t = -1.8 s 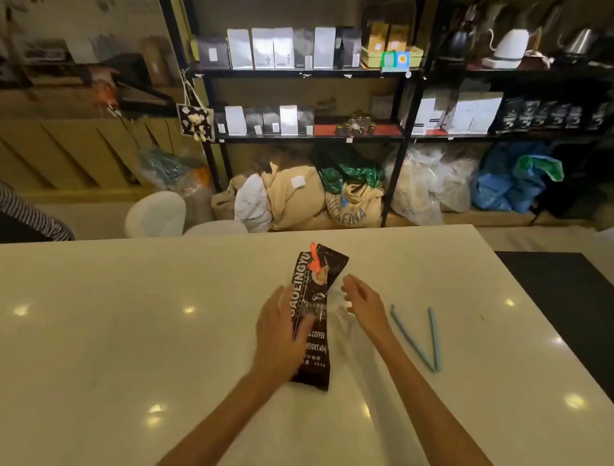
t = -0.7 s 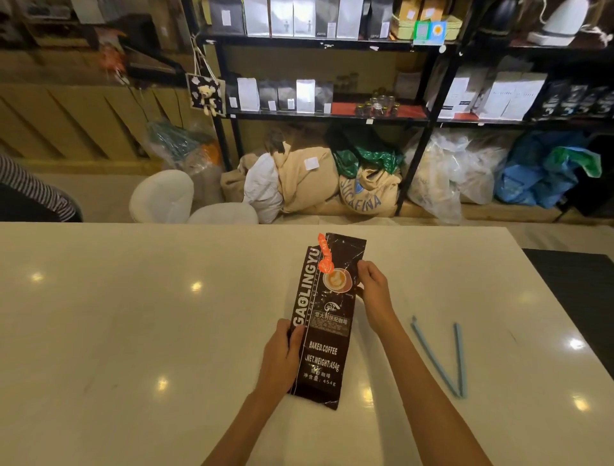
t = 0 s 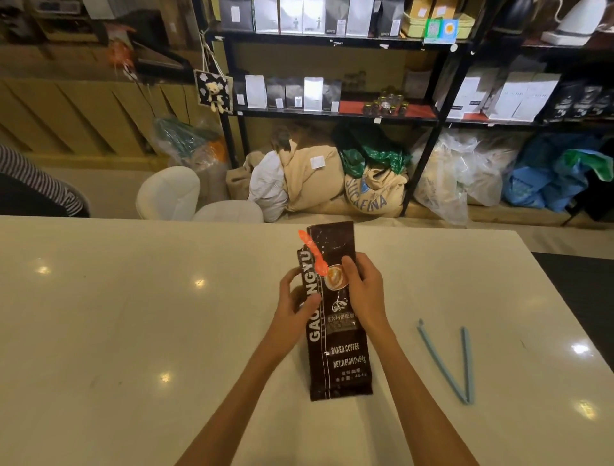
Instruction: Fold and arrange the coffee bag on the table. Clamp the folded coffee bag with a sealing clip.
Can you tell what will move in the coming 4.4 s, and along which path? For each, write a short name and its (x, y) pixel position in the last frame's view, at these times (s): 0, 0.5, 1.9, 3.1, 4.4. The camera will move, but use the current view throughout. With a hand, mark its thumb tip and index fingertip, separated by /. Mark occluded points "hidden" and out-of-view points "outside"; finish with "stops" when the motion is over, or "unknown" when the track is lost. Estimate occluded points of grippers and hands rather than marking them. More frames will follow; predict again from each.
dark brown coffee bag: (335, 312) (343, 315) (319, 295) (322, 350) (339, 365)
left hand: (318, 294)/(307, 273) (346, 293)/(336, 278) (282, 256)/(295, 268) (309, 301)/(307, 292) (319, 309)/(329, 320)
right hand: (347, 257)/(341, 265) (364, 263)/(359, 269) (392, 252)/(388, 242) (347, 303)/(348, 295) (363, 312)/(364, 317)

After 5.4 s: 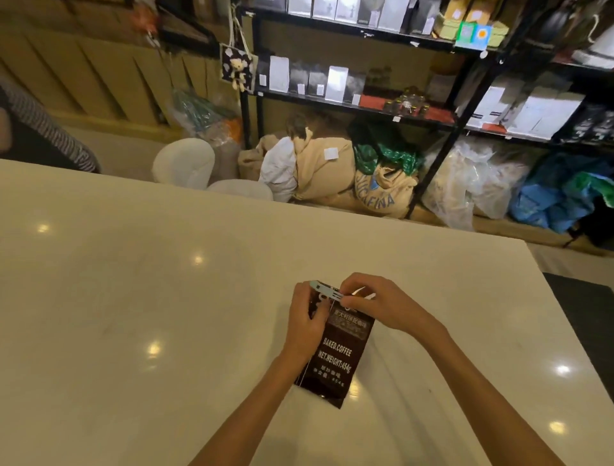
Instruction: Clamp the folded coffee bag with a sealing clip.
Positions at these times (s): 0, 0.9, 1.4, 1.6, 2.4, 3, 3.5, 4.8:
dark brown coffee bag: (336, 348) (331, 347) (327, 342) (329, 343) (359, 344) (354, 343) (352, 343) (349, 360)
light blue sealing clip: (338, 295) (329, 296) (336, 297) (341, 300) (374, 304) (368, 303) (366, 301) (345, 308)
left hand: (328, 296)/(323, 288) (319, 299)/(312, 283) (317, 287)/(317, 288) (319, 289)/(318, 291) (332, 287)/(340, 292) (323, 287)/(328, 290) (341, 296)/(336, 292) (321, 296)/(327, 299)
right hand: (341, 298)/(342, 297) (332, 298)/(336, 283) (367, 301)/(366, 294) (358, 309)/(356, 306) (363, 302)/(362, 302) (357, 303)/(357, 301) (379, 299)/(375, 287) (331, 310)/(340, 303)

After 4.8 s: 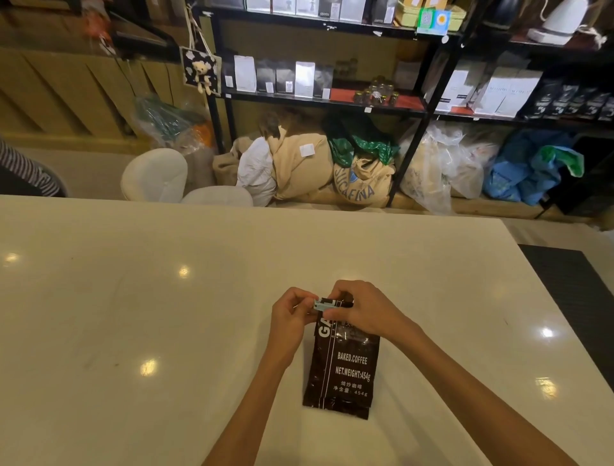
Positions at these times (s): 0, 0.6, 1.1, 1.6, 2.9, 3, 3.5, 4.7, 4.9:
dark brown coffee bag: (343, 360) (342, 365) (348, 371) (337, 377) (335, 374) (332, 367) (331, 364) (335, 353) (341, 316)
light blue sealing clip: (334, 308) (329, 314) (327, 319) (328, 312) (327, 312) (327, 309) (328, 310) (338, 308) (338, 270)
left hand: (310, 299)/(316, 302) (308, 306)/(313, 309) (313, 308)/(312, 313) (315, 306)/(318, 308) (312, 301)/(314, 306) (304, 298)/(308, 301) (315, 298)/(320, 304) (318, 298)/(314, 297) (333, 287)/(331, 281)
right hand: (321, 312)/(329, 304) (319, 320)/(324, 311) (318, 326)/(323, 317) (314, 311)/(326, 314) (307, 314)/(309, 302) (318, 312)/(321, 291) (321, 296)/(322, 301) (367, 300)/(359, 303) (375, 260)/(372, 255)

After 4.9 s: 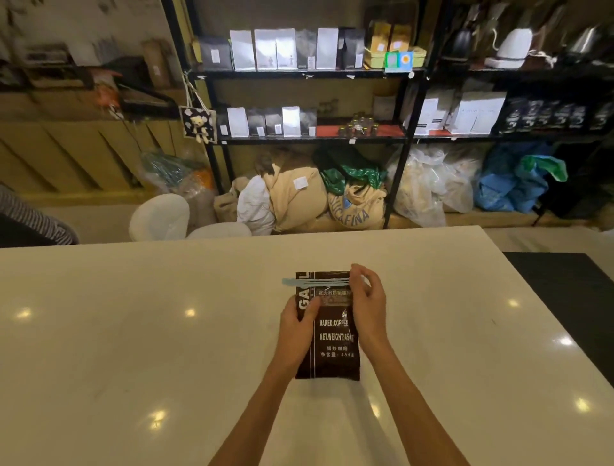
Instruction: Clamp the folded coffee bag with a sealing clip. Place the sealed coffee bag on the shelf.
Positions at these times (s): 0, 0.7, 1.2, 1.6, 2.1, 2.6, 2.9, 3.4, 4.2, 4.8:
dark brown coffee bag: (327, 325) (328, 276) (302, 289) (346, 301) outside outside outside outside (538, 150) (413, 110)
light blue sealing clip: (321, 282) (321, 228) (295, 240) (347, 253) outside outside outside outside (529, 128) (405, 95)
left hand: (318, 299)/(316, 294) (326, 283)/(307, 255) (299, 297)/(270, 258) (337, 329)/(321, 274) outside outside outside outside (542, 161)/(523, 141) (419, 115)/(401, 107)
right hand: (352, 270)/(351, 267) (345, 261)/(348, 241) (307, 321)/(331, 264) (349, 336)/(381, 292) outside outside outside outside (546, 164)/(550, 140) (421, 116)/(419, 104)

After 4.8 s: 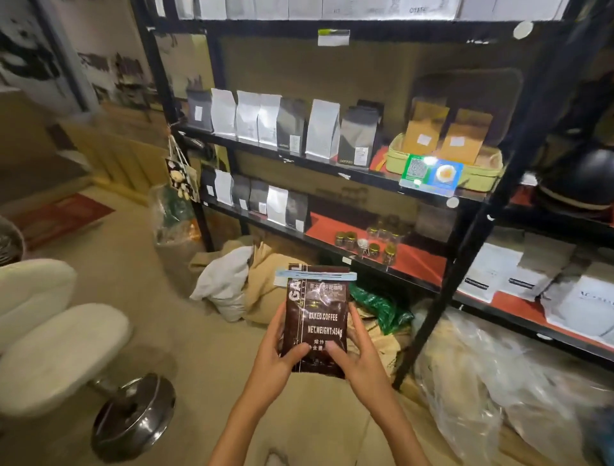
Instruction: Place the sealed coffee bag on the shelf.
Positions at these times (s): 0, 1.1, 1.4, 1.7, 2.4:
dark brown coffee bag: (317, 320) (316, 217) (314, 219) (317, 224) (318, 223)
light blue sealing clip: (316, 276) (320, 201) (320, 204) (323, 212) (323, 211)
left hand: (315, 346)/(292, 302) (308, 217)/(307, 209) (307, 209)/(308, 209) (313, 224)/(314, 214) (314, 225)/(312, 219)
right hand: (326, 346)/(351, 305) (318, 227)/(328, 214) (320, 229)/(332, 219) (323, 231)/(333, 223) (322, 236)/(334, 223)

